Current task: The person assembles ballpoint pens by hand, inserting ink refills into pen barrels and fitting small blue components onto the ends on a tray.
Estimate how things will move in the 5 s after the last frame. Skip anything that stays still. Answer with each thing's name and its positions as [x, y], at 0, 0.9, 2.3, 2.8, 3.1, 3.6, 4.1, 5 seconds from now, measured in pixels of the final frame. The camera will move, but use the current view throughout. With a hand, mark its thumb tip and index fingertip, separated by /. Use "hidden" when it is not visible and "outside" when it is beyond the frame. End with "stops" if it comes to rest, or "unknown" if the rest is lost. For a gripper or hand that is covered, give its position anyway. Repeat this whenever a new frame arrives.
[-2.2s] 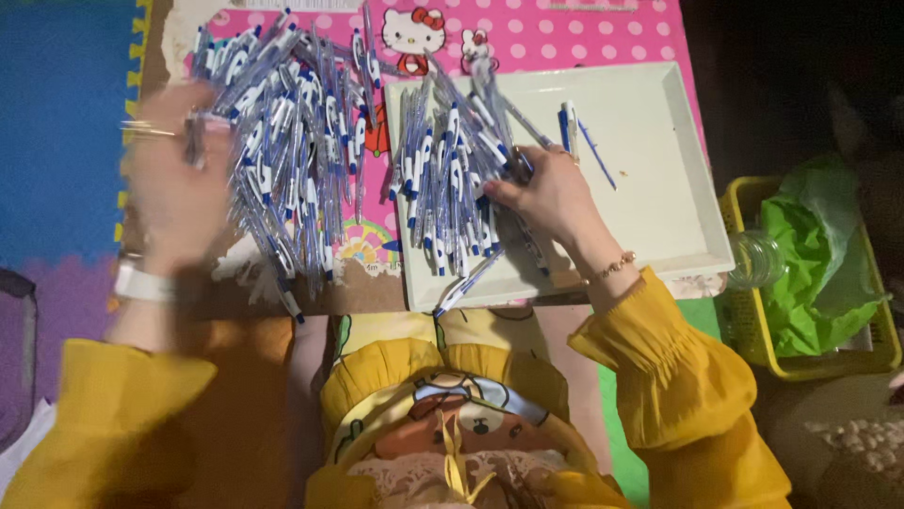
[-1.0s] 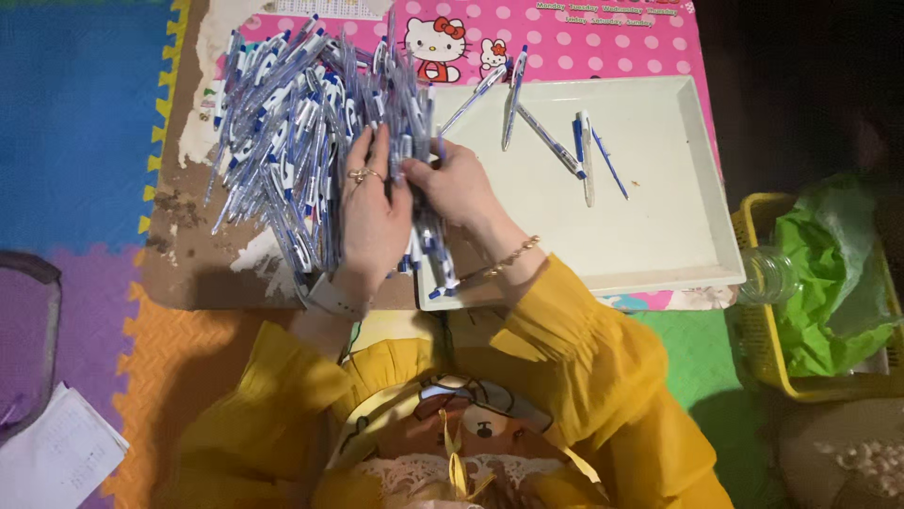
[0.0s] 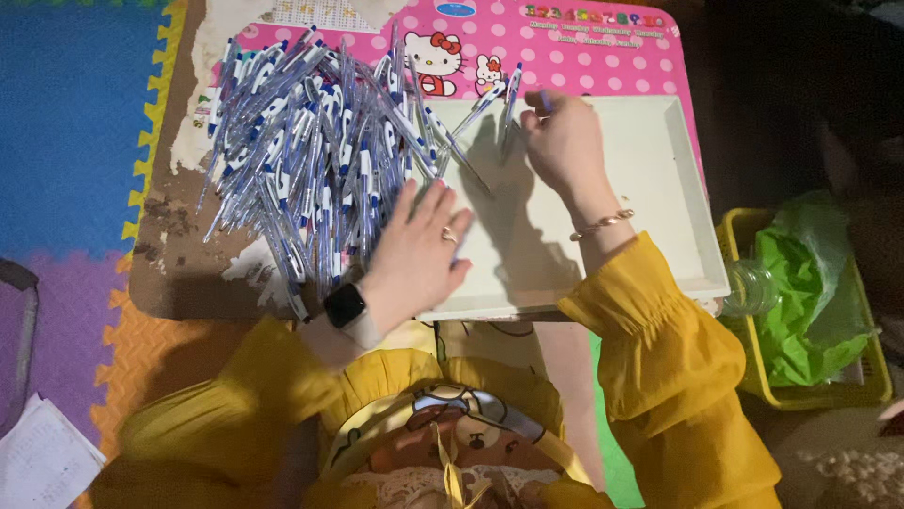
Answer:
bunch of blue and white pens: [370, 177] [380, 155] [395, 168] stops
clear pen with white grip: [545, 153] [545, 153] [545, 153] [494, 183] [521, 221] [498, 211] [490, 218] [461, 194]
empty clear pen barrel: [581, 167] [581, 167] [581, 167] [581, 167] [581, 167] [581, 167] [637, 170] [489, 174]
blue ink refill: [605, 175] [605, 175] [605, 175] [605, 175] [605, 175] [605, 175] [605, 175] [509, 181]
thin blue pick tool: [545, 102] [439, 114] [442, 114] [512, 200] [523, 247] [586, 195] [645, 181] [490, 202]
left hand: [478, 261]/[471, 208] [419, 223]/[420, 194] [412, 225]/[406, 180] [414, 211]/[414, 162] [491, 241]/[507, 207] [482, 225]/[482, 206] [478, 228]/[479, 209] [447, 208]/[453, 195]
right hand: [529, 116]/[525, 98] [397, 143]/[412, 108] [421, 133]/[420, 123] [529, 206]/[527, 188] [520, 239]/[527, 224] [580, 201]/[598, 179] [634, 201]/[640, 175] [496, 217]/[491, 186]

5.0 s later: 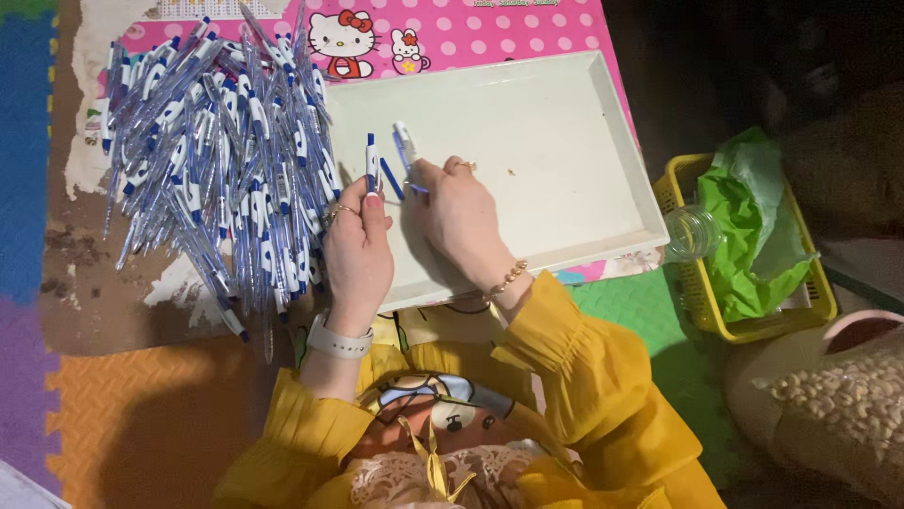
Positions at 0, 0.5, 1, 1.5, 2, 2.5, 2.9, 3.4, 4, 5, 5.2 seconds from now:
clear pen with white grip: [373, 184] [372, 187] [369, 189] [353, 182] [332, 189] [326, 190] [332, 185] [380, 186] [406, 192] [413, 192] [421, 199]
empty clear pen barrel: [410, 158] [518, 138] [587, 111] stops
blue ink refill: [405, 164] [377, 173] [377, 173] [377, 173] [377, 173] [357, 146] [395, 127] [424, 127] stops
blue pen plunger: [391, 178] [391, 178] [391, 178] [391, 178] [391, 178] [391, 178] [411, 132] [423, 142] stops
thin blue pick tool: [418, 187] [539, 155] [599, 137] [426, 185] [414, 142] [381, 137] [412, 135] [430, 187] [418, 203] [470, 177] [480, 171]
left hand: [369, 199]/[375, 184] [368, 204]/[376, 184] [366, 205]/[378, 183] [353, 204]/[358, 184] [335, 207]/[343, 179] [331, 207]/[337, 180] [338, 207]/[345, 185] [370, 205]/[374, 171] [395, 209]/[402, 181] [398, 209]/[406, 177] [408, 209]/[421, 183]
right hand: [426, 201]/[417, 170] [533, 169]/[531, 149] [574, 143]/[584, 123] [411, 205]/[423, 197] [407, 160]/[420, 154] [365, 161]/[381, 146] [412, 152]/[421, 146] [429, 189]/[419, 175] [417, 206]/[418, 195] [431, 202]/[430, 197] [447, 170]/[449, 173]

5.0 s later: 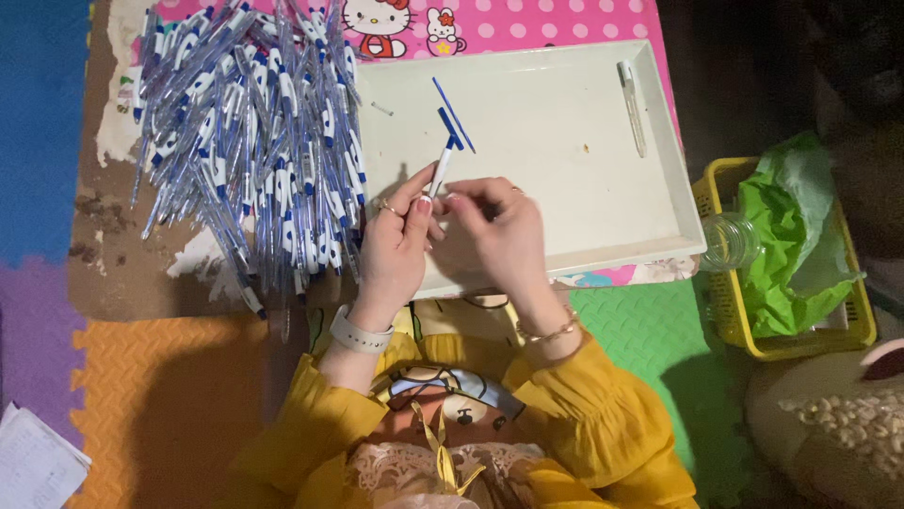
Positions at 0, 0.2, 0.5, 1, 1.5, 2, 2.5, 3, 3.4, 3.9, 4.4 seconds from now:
clear pen with white grip: [436, 181] [445, 189] [449, 192] [447, 194] [453, 196] [471, 149] [614, 125] [615, 137] [634, 148] [621, 106] [621, 106]
thin blue pick tool: [497, 168] [509, 163] [510, 154] [576, 125] [536, 159] [498, 192] [595, 160] [597, 149] [598, 140] [599, 132] [517, 182]
blue pen plunger: hidden [469, 153] [473, 158] [523, 149] [430, 189] stops
blue ink refill: hidden hidden hidden hidden hidden hidden [459, 187] [457, 192] [458, 194] [459, 194] [463, 209]
left hand: [420, 196]/[430, 164] [430, 198]/[445, 171] [444, 208]/[448, 180] [438, 206]/[446, 181] [441, 210]/[440, 176] [446, 205]/[440, 168] [442, 212]/[451, 186] [442, 215]/[453, 190] [445, 216]/[456, 192] [442, 214]/[454, 191] [445, 221]/[463, 202]
right hand: [454, 192]/[453, 186] [474, 160]/[476, 162] [471, 152]/[478, 165] [538, 117]/[536, 120] [469, 192]/[456, 167] [457, 187]/[460, 175] [545, 148]/[553, 137] [614, 132]/[608, 127] [619, 184]/[638, 164] [582, 145]/[591, 112] [514, 181]/[513, 177]

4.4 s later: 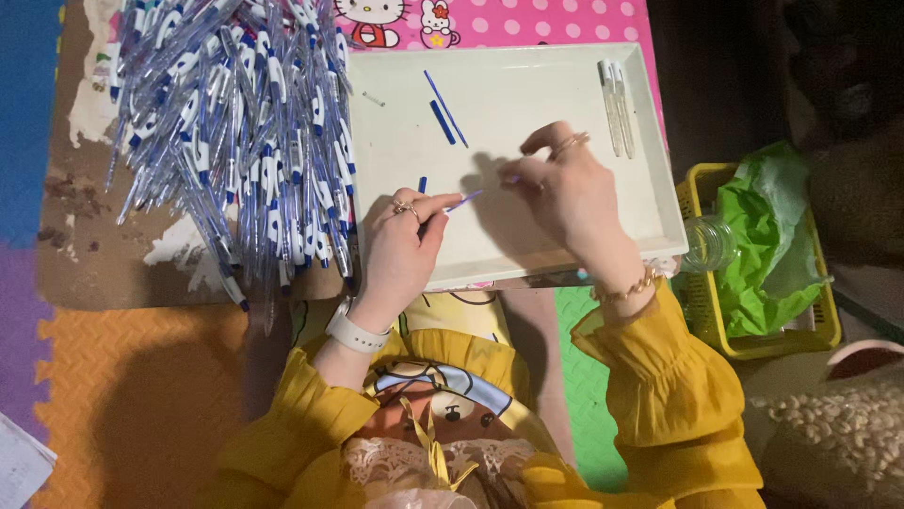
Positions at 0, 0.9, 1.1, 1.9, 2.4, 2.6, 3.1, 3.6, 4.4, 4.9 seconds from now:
thin blue pick tool: [511, 180] [495, 211] [494, 184] [459, 124] [487, 167] [471, 188] [463, 204] [442, 223] [454, 203] [454, 209]
blue pen plunger: [422, 187] [422, 187] [423, 208] [434, 127] [441, 134] stops
blue ink refill: [458, 204] [438, 206] [458, 155] [446, 130] [452, 150] stops
clear pen with white grip: hidden hidden hidden hidden hidden hidden [309, 200] [407, 211] [444, 209] [442, 213]
left hand: [439, 216]/[458, 197] [436, 217]/[445, 204] [437, 212]/[437, 188] [432, 143]/[434, 116] [317, 176]/[324, 168] [328, 219]/[307, 200] [312, 227]/[294, 223] [415, 219]/[400, 192] [430, 202]/[439, 163] [432, 202]/[439, 161]
right hand: [509, 178]/[508, 174] [452, 220]/[451, 228] [456, 197]/[456, 186] [453, 142]/[453, 131] [491, 170]/[474, 156] [476, 192]/[471, 173] [462, 208]/[460, 197] [448, 223]/[444, 215] [459, 206]/[454, 195] [462, 212]/[455, 201]

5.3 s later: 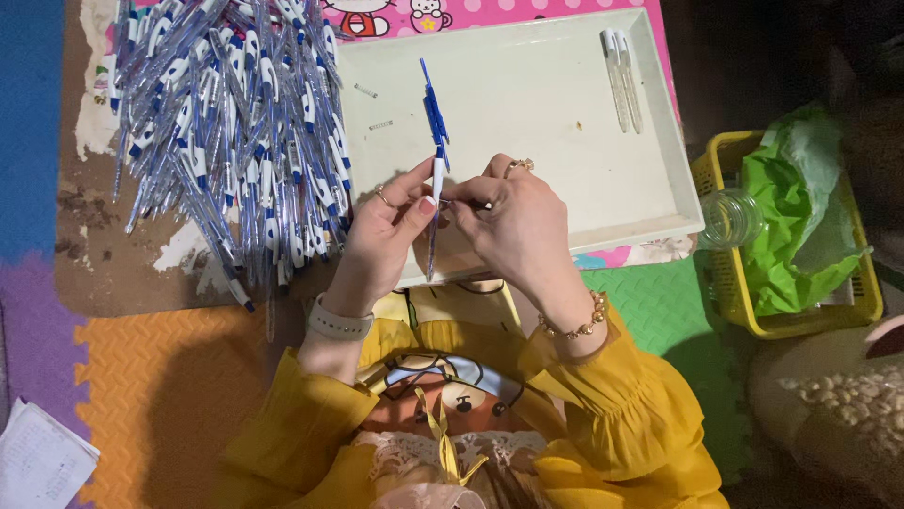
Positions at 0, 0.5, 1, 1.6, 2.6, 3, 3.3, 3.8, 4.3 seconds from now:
thin blue pick tool: [463, 205] [484, 176] [506, 145] [543, 113] [460, 190] [484, 216] [553, 178] [491, 175] hidden
clear pen with white grip: [435, 206] [436, 196] [439, 205] [434, 207] [432, 182] [451, 209] [565, 178] [513, 164] [578, 112]
blue pen plunger: hidden hidden [463, 168] [499, 159] [465, 153] stops
left hand: [429, 201]/[433, 161] [436, 208]/[431, 158] [434, 210]/[447, 180] [431, 204]/[442, 173] [417, 185]/[432, 161] [405, 188]/[407, 176] [404, 184]/[386, 156] [412, 192]/[407, 164] [405, 191]/[395, 155]
right hand: [453, 205]/[448, 200] [455, 200]/[446, 193] [462, 146]/[470, 162] [495, 112]/[496, 116] [408, 198]/[418, 176] [437, 213]/[439, 195] [508, 187]/[500, 182] [464, 188]/[472, 197] [555, 157]/[583, 137]

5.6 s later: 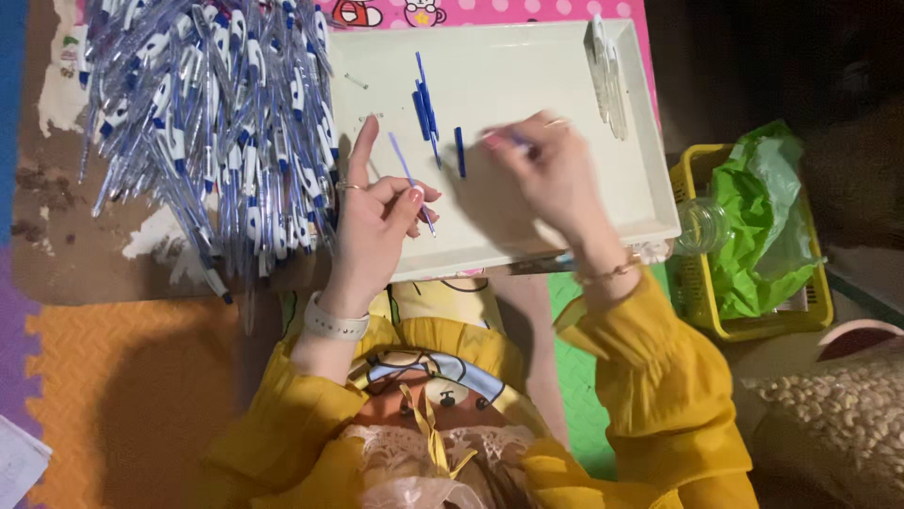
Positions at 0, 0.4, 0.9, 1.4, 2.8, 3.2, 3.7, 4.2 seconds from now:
thin blue pick tool: [517, 139] [486, 128] [501, 126] hidden hidden hidden [419, 194] [430, 191]
blue ink refill: [434, 137] [434, 137] [434, 137] [435, 115] [439, 127] stops
blue ink refill: [411, 181] [452, 157] [450, 140] stops
clear pen with white grip: hidden hidden hidden [271, 169] [405, 204] [389, 184] [401, 188] [416, 197]
left hand: [418, 192]/[428, 185] [429, 200]/[416, 150] [397, 115]/[397, 89] [257, 178]/[260, 161] [400, 215]/[390, 196] [392, 186]/[407, 173] [408, 205]/[408, 172] [420, 217]/[411, 174]
right hand: [498, 140]/[493, 143] [459, 127]/[459, 142] [479, 131]/[486, 127] [421, 128]/[445, 103] [410, 227]/[407, 215] [441, 203]/[443, 207] [425, 200]/[421, 191] [435, 195]/[431, 187]

